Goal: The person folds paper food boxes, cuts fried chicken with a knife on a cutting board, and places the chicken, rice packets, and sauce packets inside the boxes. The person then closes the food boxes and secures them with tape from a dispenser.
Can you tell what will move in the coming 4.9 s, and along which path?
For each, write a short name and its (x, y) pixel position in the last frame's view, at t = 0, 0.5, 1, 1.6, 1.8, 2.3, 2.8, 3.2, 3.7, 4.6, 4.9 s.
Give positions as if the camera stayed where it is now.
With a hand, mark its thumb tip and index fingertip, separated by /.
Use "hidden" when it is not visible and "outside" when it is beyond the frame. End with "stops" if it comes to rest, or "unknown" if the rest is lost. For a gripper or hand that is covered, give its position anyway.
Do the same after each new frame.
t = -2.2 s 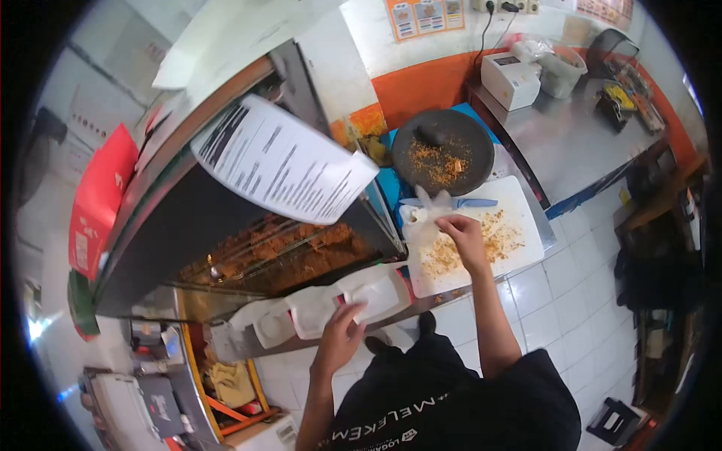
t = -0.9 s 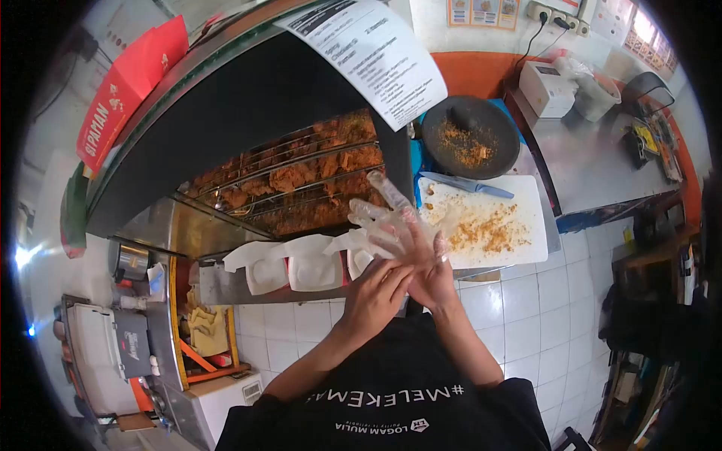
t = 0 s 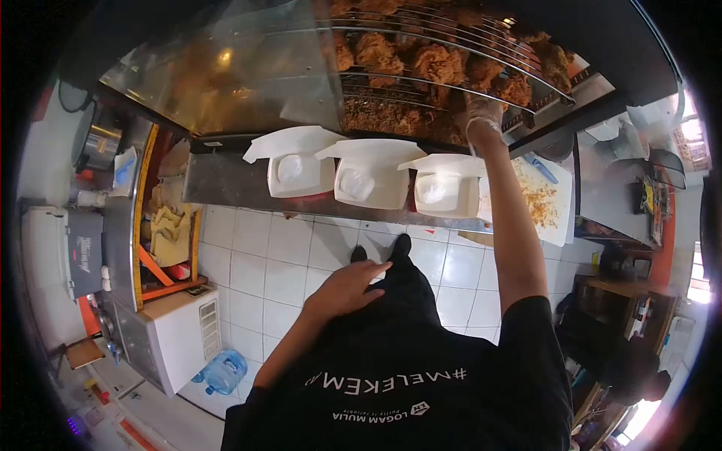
fried chicken piece: hidden (471, 194) (457, 197) stops
fried chicken piece: hidden hidden hidden (436, 146) (386, 179) stops
fried chicken piece: hidden hidden hidden hidden hidden (385, 86) (389, 93) (305, 164) (316, 171) stops
clear plastic glove: (482, 115) (491, 216) (471, 146) (462, 177) (410, 197) (409, 102) (410, 122) (327, 181) (389, 221) (511, 208) (520, 152)
left hand: (383, 293)/(390, 261) (325, 293)/(323, 266) (332, 292)/(329, 265) (311, 291)/(304, 268) (313, 284)/(307, 260) (302, 297)/(293, 276) (295, 302)/(285, 285) (289, 297)/(279, 281) (336, 291)/(325, 252) (510, 211)/(509, 190) (361, 174)/(349, 163)
right hand: (461, 114)/(469, 102) (476, 190)/(467, 174) (449, 125)/(462, 116) (432, 156)/(429, 138) (385, 187)/(382, 169) (375, 104)/(374, 85) (370, 113)/(386, 85) (293, 180)/(306, 153) (360, 211)/(362, 194) (527, 217)/(529, 207) (537, 156)/(537, 140)

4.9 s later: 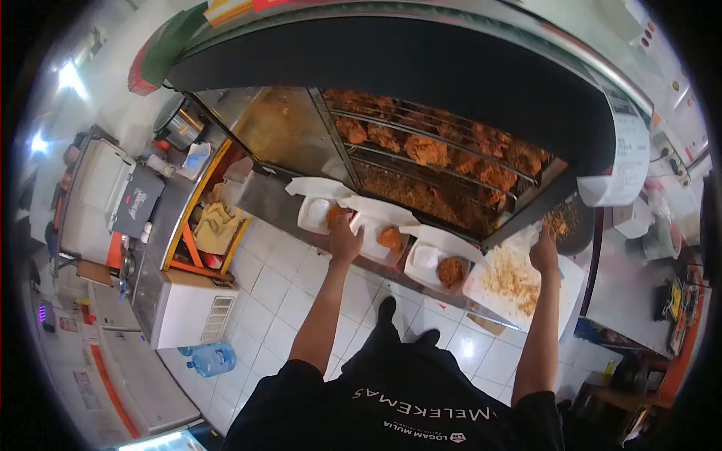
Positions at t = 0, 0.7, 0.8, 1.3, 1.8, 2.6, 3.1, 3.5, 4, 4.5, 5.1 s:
paper food box: (438, 264) (438, 264) (438, 264) (438, 264) (438, 264) (438, 264) (437, 262) (530, 323) (629, 398) (650, 343) (667, 289)
paper food box: (380, 237) (380, 237) (380, 237) (380, 237) (381, 238) (379, 239) (378, 243) (476, 302) (629, 326) (642, 295) (645, 277)
paper food box: (320, 213) (320, 213) (320, 213) (320, 213) (324, 215) (324, 215) (442, 244) (543, 268) (628, 289) (634, 270) (636, 274)
fried chicken piece: (450, 271) (450, 271) (450, 271) (450, 271) (450, 271) (450, 271) (450, 267) (536, 329) (627, 405) (651, 349) (670, 289)
fried chicken piece: (390, 238) (390, 238) (390, 238) (392, 238) (394, 239) (391, 242) (386, 240) (471, 292) (622, 323) (634, 293) (648, 276)
fried chicken piece: (334, 216) (334, 216) (334, 216) (334, 216) (338, 216) (340, 219) hidden hidden hidden hidden (634, 276)
sliding glass door: (282, 130) (286, 130) (310, 138) (455, 175) (455, 175) (455, 175) (455, 175) hidden hidden hidden hidden
printed paper receipt: hidden hidden hidden (452, 306) (469, 293) (506, 290) (567, 368) (591, 404) (605, 431) (636, 377) (664, 319)
left hand: (365, 228)/(358, 217) (350, 131)/(308, 114) (388, 151)/(339, 128) (391, 220)/(385, 196) (356, 219)/(354, 220) (359, 224)/(356, 221) (351, 229)/(349, 223) (445, 293)/(437, 283) (629, 310)/(628, 305) (641, 282)/(639, 278) (663, 310)/(659, 309)
right hand: (536, 245)/(538, 228) (436, 296)/(443, 285) (426, 291)/(435, 282) (457, 312)/(468, 304) (460, 290)/(468, 288) (513, 309)/(516, 300) (457, 283)/(460, 282) (541, 353)/(549, 343) (622, 418)/(615, 422) (649, 360)/(644, 363) (667, 314)/(668, 312)

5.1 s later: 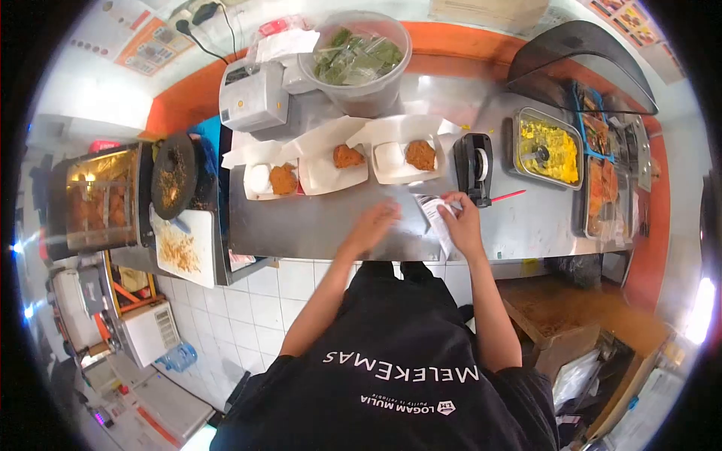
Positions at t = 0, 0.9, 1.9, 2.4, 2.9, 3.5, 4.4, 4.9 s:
printed paper receipt: (437, 219) (443, 202) (437, 203) stops
left hand: (392, 208)/(392, 205) (412, 178)/(420, 173) (363, 69)/(366, 46) (348, 33)/(343, 28) (377, 64)/(379, 36) (426, 294)/(427, 285) (490, 291)/(485, 284) (510, 282)/(508, 273)
right hand: (438, 207)/(442, 203) (449, 223)/(444, 205) (444, 231)/(450, 212) (451, 237)/(457, 220) (472, 268)/(482, 255) (617, 252)/(617, 250) (629, 231)/(628, 231) (640, 223)/(640, 222)

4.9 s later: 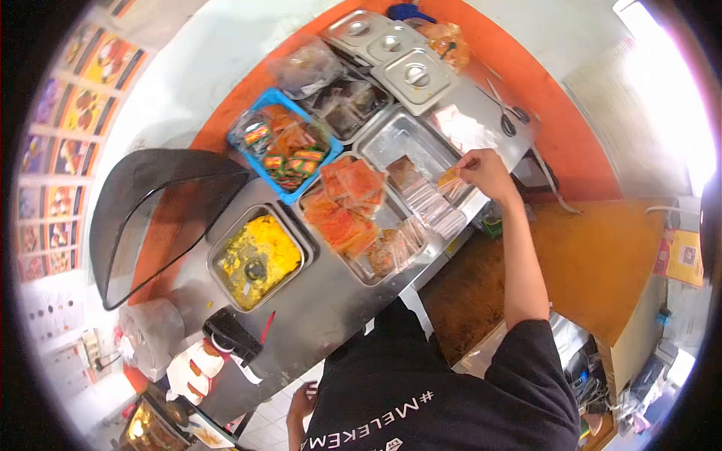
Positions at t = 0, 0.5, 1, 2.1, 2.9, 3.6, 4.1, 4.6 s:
red pen: (267, 327) (267, 327) (267, 327) (267, 327) (281, 349) (242, 373) (244, 377) (245, 382)
yellow sauce packet: (451, 180) (278, 311) (224, 369) (214, 361) stops
yellow sauce packet: hidden hidden hidden (202, 389) (188, 374) stops
left hand: (317, 391)/(316, 382) (257, 360)/(242, 351) (196, 408)/(194, 408) (187, 405)/(185, 403) (255, 394)/(251, 385) stops
right hand: (460, 174)/(461, 171) (249, 337)/(243, 321) (205, 384)/(204, 378) (197, 389)/(197, 387) (275, 356)/(275, 350) (241, 379)/(238, 377) (246, 383)/(243, 381) (248, 387)/(245, 386)

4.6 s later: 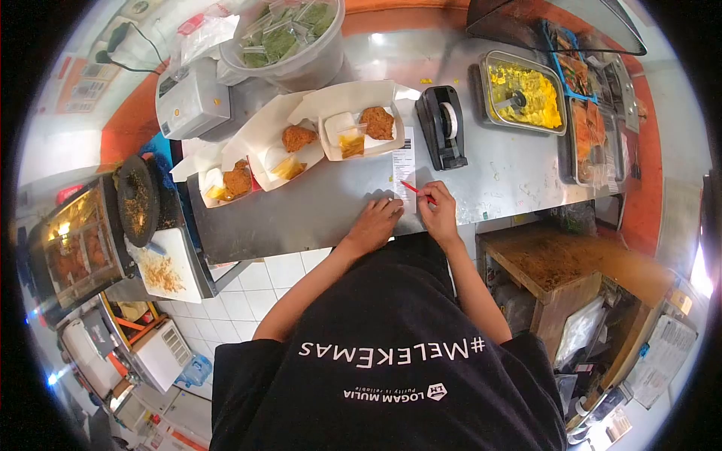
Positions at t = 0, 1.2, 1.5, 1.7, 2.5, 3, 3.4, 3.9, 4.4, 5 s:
paper food box: (361, 129) (361, 129) (358, 127) (365, 135) (365, 134) (368, 146) (365, 139) (374, 136) (374, 135) (369, 140)
left hand: (391, 226)/(402, 211) (343, 187)/(323, 162) (323, 134)/(290, 106) (336, 159)/(329, 127) (352, 158)/(327, 121) (344, 175)/(337, 134) (342, 166)/(346, 136) (354, 155)/(363, 128) (361, 161)/(362, 134) (357, 168)/(355, 136)
right hand: (422, 198)/(420, 195) (416, 191)/(414, 171) (400, 106)/(386, 73) (405, 162)/(388, 130) (380, 149)/(395, 115) (392, 173)/(398, 132) (397, 160)/(386, 130) (456, 151)/(457, 156) (440, 183)/(441, 186) (373, 174)/(379, 174)

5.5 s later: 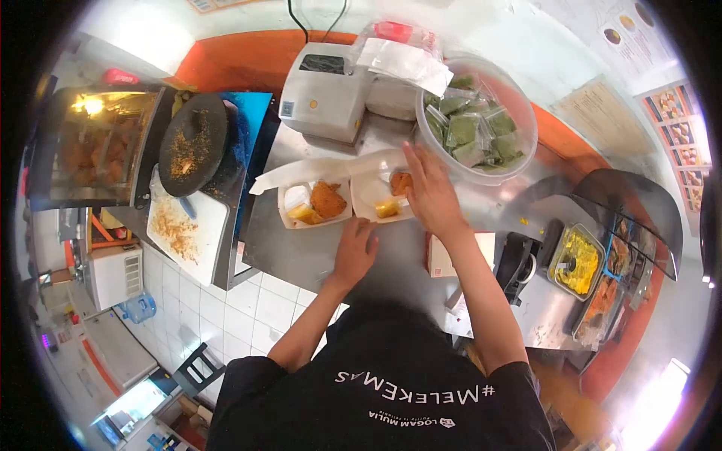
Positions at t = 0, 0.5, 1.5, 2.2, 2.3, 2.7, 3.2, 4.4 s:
paper food box: (382, 192) (417, 214) (407, 209) (403, 201) (403, 202) (404, 204) (415, 199) (466, 244)
left hand: (376, 241)/(374, 222) (412, 249)/(405, 215) (391, 240)/(373, 196) (380, 224)/(380, 197) (380, 224)/(381, 200) (380, 229)/(383, 209) (407, 220)/(411, 196) (481, 307)/(489, 283)
right hand: (415, 186)/(405, 158) (433, 244)/(434, 209) (442, 213)/(439, 189) (435, 221)/(427, 192) (436, 219)/(428, 190) (441, 221)/(430, 193) (438, 227)/(431, 201) (499, 317)/(499, 313)

